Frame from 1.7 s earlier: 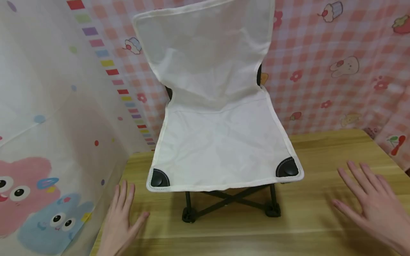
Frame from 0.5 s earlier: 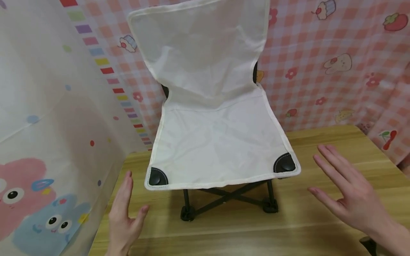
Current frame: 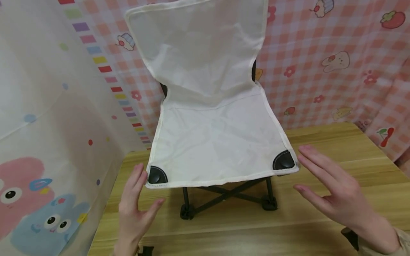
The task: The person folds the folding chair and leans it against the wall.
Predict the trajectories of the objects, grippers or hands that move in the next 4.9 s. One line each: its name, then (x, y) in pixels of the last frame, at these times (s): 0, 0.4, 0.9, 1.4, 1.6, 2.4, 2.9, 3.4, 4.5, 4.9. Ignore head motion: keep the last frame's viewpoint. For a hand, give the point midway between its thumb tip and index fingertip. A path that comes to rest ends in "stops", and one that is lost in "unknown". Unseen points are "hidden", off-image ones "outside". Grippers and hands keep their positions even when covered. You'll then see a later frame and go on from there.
left hand: (156, 182) (165, 180) (167, 181) (166, 180) (165, 180) (165, 178) (165, 177) (165, 176) stops
right hand: (291, 170) (282, 171) (278, 169) (279, 168) (279, 168) (278, 167) (278, 166) (277, 165) stops

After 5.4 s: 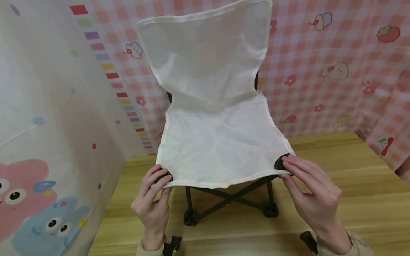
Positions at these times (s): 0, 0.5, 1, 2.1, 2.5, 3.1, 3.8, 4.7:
left hand: (172, 177) (173, 177) (174, 176) (177, 174) (178, 173) (179, 172) (181, 171) (185, 168)
right hand: (278, 166) (278, 166) (277, 165) (276, 161) (275, 160) (274, 158) (274, 155) (272, 153)

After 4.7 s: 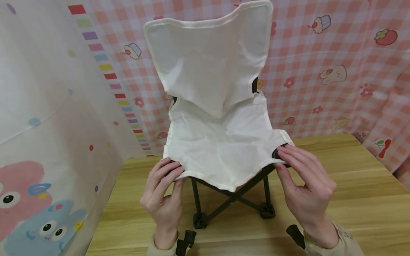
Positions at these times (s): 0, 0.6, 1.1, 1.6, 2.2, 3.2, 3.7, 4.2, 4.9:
left hand: (185, 170) (187, 168) (188, 167) (190, 166) (194, 166) (199, 162) (199, 160) (201, 159) (205, 156)
right hand: (273, 155) (272, 154) (271, 153) (270, 152) (270, 151) (267, 150) (264, 150) (262, 150) (260, 149)

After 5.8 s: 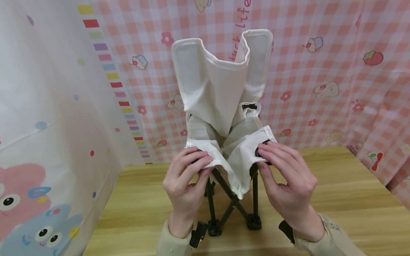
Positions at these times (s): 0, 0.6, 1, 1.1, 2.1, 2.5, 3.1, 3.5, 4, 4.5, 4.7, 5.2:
left hand: (210, 158) (212, 156) (216, 155) (216, 154) (226, 150) (226, 150) (226, 150) (226, 150) (221, 152) (205, 161) (204, 163) (200, 174)

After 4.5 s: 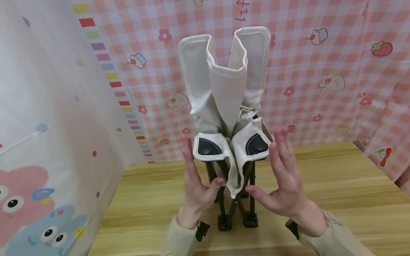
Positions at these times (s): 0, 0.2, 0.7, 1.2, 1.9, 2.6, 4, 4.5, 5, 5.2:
left hand: (204, 162) (203, 163) (200, 173) (204, 190) (216, 210) (221, 221) (222, 228) stops
right hand: (254, 164) (262, 162) (268, 169) (265, 187) (257, 205) (248, 219) (250, 222) stops

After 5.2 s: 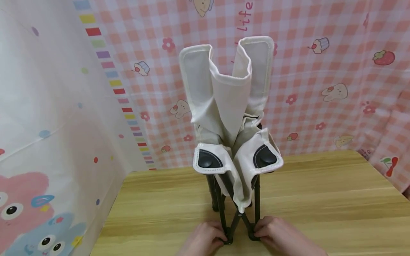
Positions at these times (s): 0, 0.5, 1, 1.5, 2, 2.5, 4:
white folding chair with black frame: (231, 146) (231, 145) (230, 143) (229, 140) (228, 136) (227, 132) hidden
left hand: (224, 237) (224, 236) (225, 234) (223, 228) (222, 223) (222, 217) unknown
right hand: (254, 234) (253, 231) (252, 228) (250, 223) (249, 219) (248, 214) unknown

